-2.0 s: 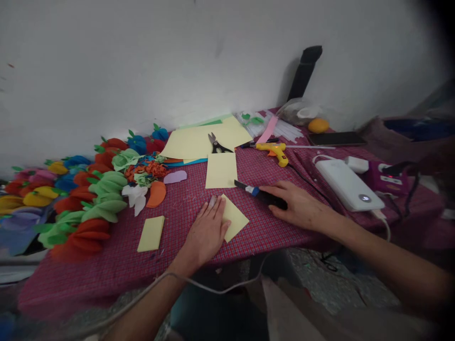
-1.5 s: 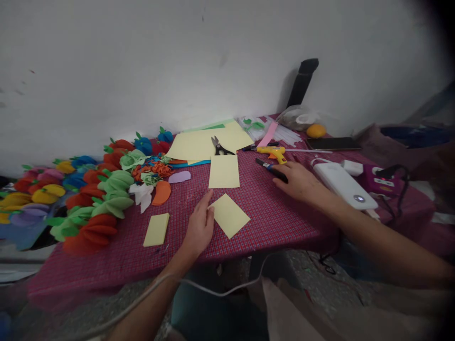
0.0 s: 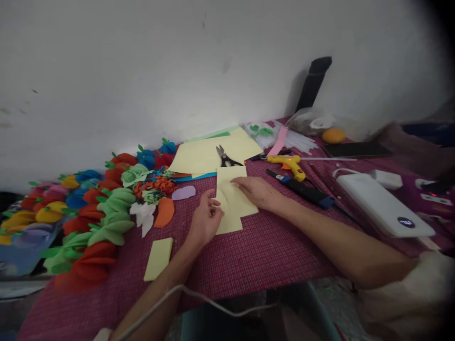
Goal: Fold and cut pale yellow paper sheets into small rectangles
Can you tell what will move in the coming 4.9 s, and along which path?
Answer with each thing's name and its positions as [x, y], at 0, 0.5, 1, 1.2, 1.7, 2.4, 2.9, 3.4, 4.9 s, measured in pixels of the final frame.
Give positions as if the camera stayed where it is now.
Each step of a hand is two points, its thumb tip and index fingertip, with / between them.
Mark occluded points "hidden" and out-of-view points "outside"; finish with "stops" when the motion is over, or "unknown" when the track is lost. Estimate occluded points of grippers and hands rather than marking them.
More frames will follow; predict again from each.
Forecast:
small pale yellow paper sheet: [236, 199] [229, 210] [227, 208] [225, 207] [221, 210] [217, 206] [217, 213] [219, 213] [221, 216]
left hand: [219, 207]/[214, 191] [225, 209]/[228, 206] [215, 205]/[218, 198] [211, 206]/[214, 201] [207, 202]/[208, 190] [216, 205]/[206, 189] [220, 206]/[219, 207] [214, 202]/[222, 208] [219, 205]/[222, 216]
right hand: [238, 185]/[231, 183] [233, 184]/[228, 189] [230, 198]/[225, 200] [234, 197]/[224, 196] [234, 200]/[222, 202] [227, 206]/[234, 213] [227, 213]/[236, 218] stops

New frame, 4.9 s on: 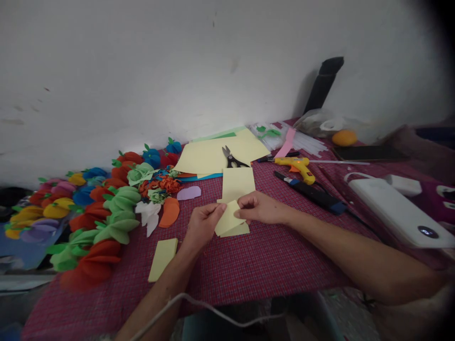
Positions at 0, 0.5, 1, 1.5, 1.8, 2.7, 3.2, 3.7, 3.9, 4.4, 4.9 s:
left hand: [227, 206]/[229, 218] [219, 201]/[230, 212] [220, 204]/[221, 219] [227, 207]/[228, 216] [223, 203]/[228, 218] [227, 207]/[226, 221] [233, 213]/[236, 218] [226, 207]/[230, 209] [221, 204]/[225, 205] [221, 203]/[225, 205] [228, 212]/[231, 216]
right hand: [236, 215]/[244, 220] [236, 201]/[238, 206] [238, 199]/[240, 204] [237, 203]/[239, 208] [237, 203]/[239, 208] [236, 204]/[240, 211] [236, 210]/[238, 214] [236, 203]/[243, 213] [235, 209]/[242, 221] [235, 213]/[240, 220] [235, 222]/[242, 228]

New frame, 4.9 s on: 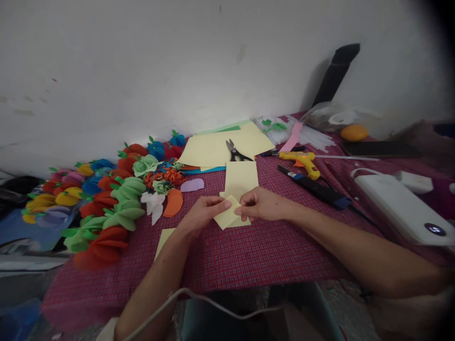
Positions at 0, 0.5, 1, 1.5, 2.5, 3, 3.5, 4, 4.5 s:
small pale yellow paper sheet: [227, 213] [227, 216] [225, 217] [227, 214] [228, 203] [227, 192] [221, 201] [223, 201] [222, 210]
left hand: [231, 204]/[234, 208] [232, 203]/[232, 208] [231, 201]/[230, 202] [233, 206]/[232, 208] [216, 191]/[219, 209] [228, 199]/[231, 203] [225, 193]/[229, 195] [221, 193]/[224, 192] [225, 202]/[224, 207]
right hand: [237, 213]/[243, 220] [237, 214]/[244, 222] [237, 216]/[244, 224] [237, 213]/[244, 220] [239, 202]/[245, 208] [237, 195]/[243, 203] [232, 204]/[235, 212] [232, 204]/[236, 213] [232, 213]/[237, 222]

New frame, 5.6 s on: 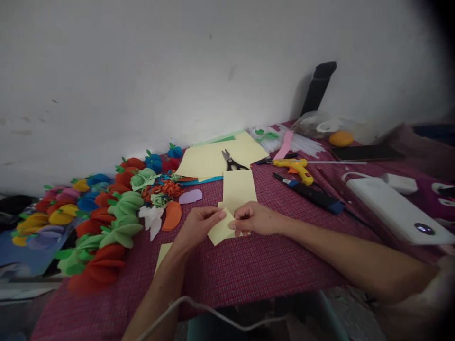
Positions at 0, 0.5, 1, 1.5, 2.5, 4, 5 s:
small pale yellow paper sheet: [221, 227] [220, 220] [231, 233] [236, 214] [232, 231] [235, 230] [204, 300]
left hand: [225, 213]/[225, 222] [221, 212]/[222, 218] [232, 221]/[230, 231] [213, 206]/[216, 213] [232, 219]/[229, 229] [207, 219]/[210, 224] [192, 287]/[198, 302]
right hand: [231, 228]/[238, 235] [233, 224]/[240, 232] [233, 220]/[234, 222] [241, 202]/[245, 206] [234, 221]/[237, 224] [241, 218]/[244, 219] [203, 269]/[209, 270]

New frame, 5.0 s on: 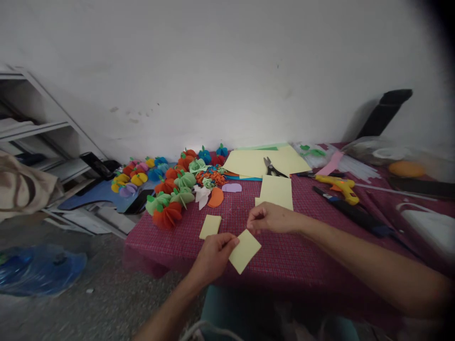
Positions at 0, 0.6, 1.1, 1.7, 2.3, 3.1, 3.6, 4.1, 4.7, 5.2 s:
small pale yellow paper sheet: [244, 251] [213, 218] [211, 228] [211, 229] [212, 223] stops
small pale yellow paper sheet: [270, 210] [270, 210] [270, 210] [270, 210] [270, 210] [274, 202] [277, 197] [284, 206] stops
left hand: [238, 238]/[238, 252] [189, 232]/[195, 221] [193, 239]/[203, 225] [210, 249]/[211, 233] [208, 261]/[209, 234] [274, 205]/[269, 194] [281, 197]/[278, 194] [277, 196]/[279, 191] [275, 198]/[278, 199] [271, 200]/[275, 199]
right hand: [248, 228]/[250, 233] [216, 208]/[218, 210] [214, 216]/[215, 218] [211, 227]/[204, 227] [233, 202]/[224, 199] [281, 198]/[278, 195] [291, 194]/[291, 200] [295, 194]/[285, 195] [295, 199]/[290, 198] [294, 199]/[289, 199]

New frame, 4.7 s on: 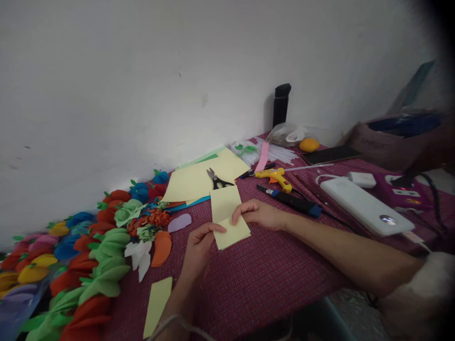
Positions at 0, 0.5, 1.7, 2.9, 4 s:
left hand: [219, 232]/[223, 231] [216, 235]/[221, 232] [226, 228]/[230, 229] [231, 229]/[229, 233] [216, 221]/[221, 222]

